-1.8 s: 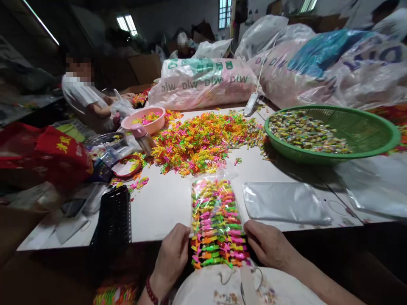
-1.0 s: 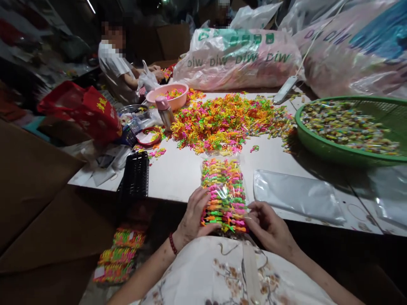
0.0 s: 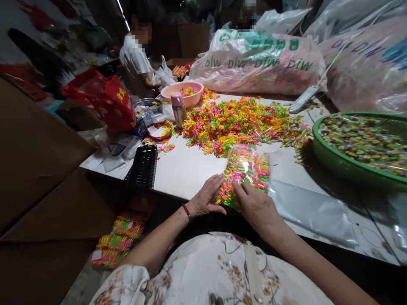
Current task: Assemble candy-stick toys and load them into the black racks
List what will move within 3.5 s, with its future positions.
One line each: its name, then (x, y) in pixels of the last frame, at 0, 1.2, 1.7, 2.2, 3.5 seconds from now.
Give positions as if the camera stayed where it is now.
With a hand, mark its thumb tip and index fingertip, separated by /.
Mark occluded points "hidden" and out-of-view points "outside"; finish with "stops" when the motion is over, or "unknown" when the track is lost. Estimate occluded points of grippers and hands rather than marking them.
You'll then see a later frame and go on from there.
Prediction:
clear bag of racked colorful toys: (245, 176) (255, 176) (252, 174) stops
left hand: (226, 217)/(225, 179) (232, 206)/(233, 174) (227, 182)/(230, 181) (230, 184)/(231, 183) (233, 200)/(229, 180)
right hand: (242, 193)/(234, 186) (226, 190)/(223, 187) (231, 189)/(233, 185) (236, 194)/(240, 192) (234, 179)/(233, 179)

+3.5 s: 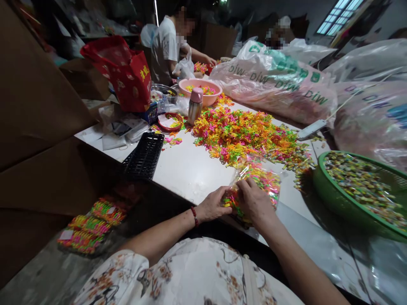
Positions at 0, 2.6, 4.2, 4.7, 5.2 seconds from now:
left hand: (236, 211)/(235, 190) (188, 131)/(189, 134) (171, 114)/(168, 114) (175, 110)/(175, 112) (230, 180)/(220, 187)

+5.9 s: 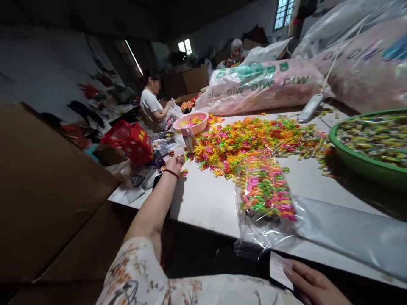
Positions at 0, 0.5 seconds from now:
small white paper label: (280, 269) (263, 227)
left hand: (181, 150)/(183, 153) (263, 262)/(263, 232)
right hand: (277, 263)/(271, 269) (264, 227)/(261, 231)

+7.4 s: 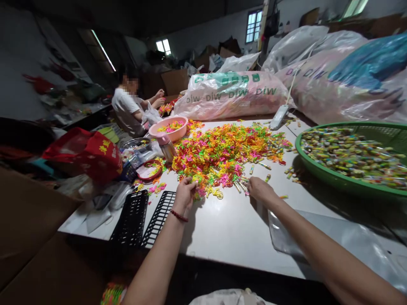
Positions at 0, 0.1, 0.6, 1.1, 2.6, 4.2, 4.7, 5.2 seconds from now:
bunch of green plastic toys: (195, 182) (196, 186) (204, 196) (213, 204) (229, 220) (213, 226) (214, 225) (220, 240)
left hand: (198, 181)/(192, 179) (197, 184)/(192, 185) (200, 198)/(199, 189) (207, 205)/(208, 200) (229, 226)/(226, 220) (207, 221)/(206, 218) (214, 225)/(213, 222) (217, 227)/(218, 236)
right hand: (248, 185)/(248, 186) (248, 187)/(248, 187) (231, 192)/(233, 196) (220, 214)/(221, 213) (234, 226)/(233, 227) (224, 198)/(228, 196) (215, 233)/(219, 234) (227, 239)/(224, 242)

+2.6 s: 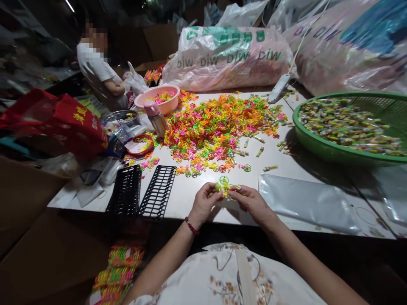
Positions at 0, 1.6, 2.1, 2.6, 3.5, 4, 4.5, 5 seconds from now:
bunch of green plastic toys: (223, 187) (208, 194) (209, 194) (215, 206) (225, 206) (231, 201) stops
bunch of red and yellow plastic toys: hidden hidden hidden hidden hidden hidden (211, 164) (215, 189)
left hand: (223, 192)/(220, 188) (203, 189)/(201, 187) (210, 192)/(209, 189) (212, 193)/(213, 201) (217, 197)/(217, 208) (223, 182)/(224, 181) (211, 163)/(212, 164) (202, 177)/(217, 182)
right hand: (228, 192)/(227, 193) (220, 168)/(223, 167) (210, 199)/(213, 200) (222, 202)/(218, 206) (226, 209)/(230, 221) (239, 203)/(239, 205) (252, 185)/(243, 195) (235, 192)/(235, 189)

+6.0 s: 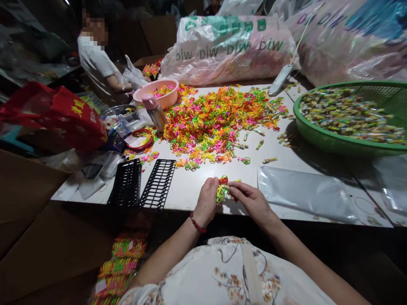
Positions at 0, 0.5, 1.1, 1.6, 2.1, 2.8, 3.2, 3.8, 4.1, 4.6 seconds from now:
bunch of red and yellow plastic toys: (222, 188) (220, 189) (226, 179) stops
bunch of pink, orange and yellow toys: hidden hidden hidden hidden hidden (190, 154) (199, 166) (207, 180) (206, 178) (209, 181)
small candy stick: (270, 160) (270, 160) (266, 161) (250, 165) (234, 179) hidden hidden hidden hidden hidden
left hand: (219, 177)/(221, 186) (216, 178)/(214, 189) (192, 168)/(191, 158) (191, 163)/(187, 162) (186, 158)/(183, 154) (186, 148)/(185, 153) (195, 156)/(195, 159) (200, 170)/(197, 175) (200, 171)/(197, 176) (204, 176)/(199, 180)
right hand: (230, 189)/(225, 186) (223, 198)/(217, 195) (267, 162)/(266, 163) (249, 168)/(248, 167) (235, 181)/(233, 179) (225, 193)/(221, 188) (213, 181)/(214, 175) (216, 183)/(222, 188) (218, 185)/(222, 189) (214, 190)/(214, 187)

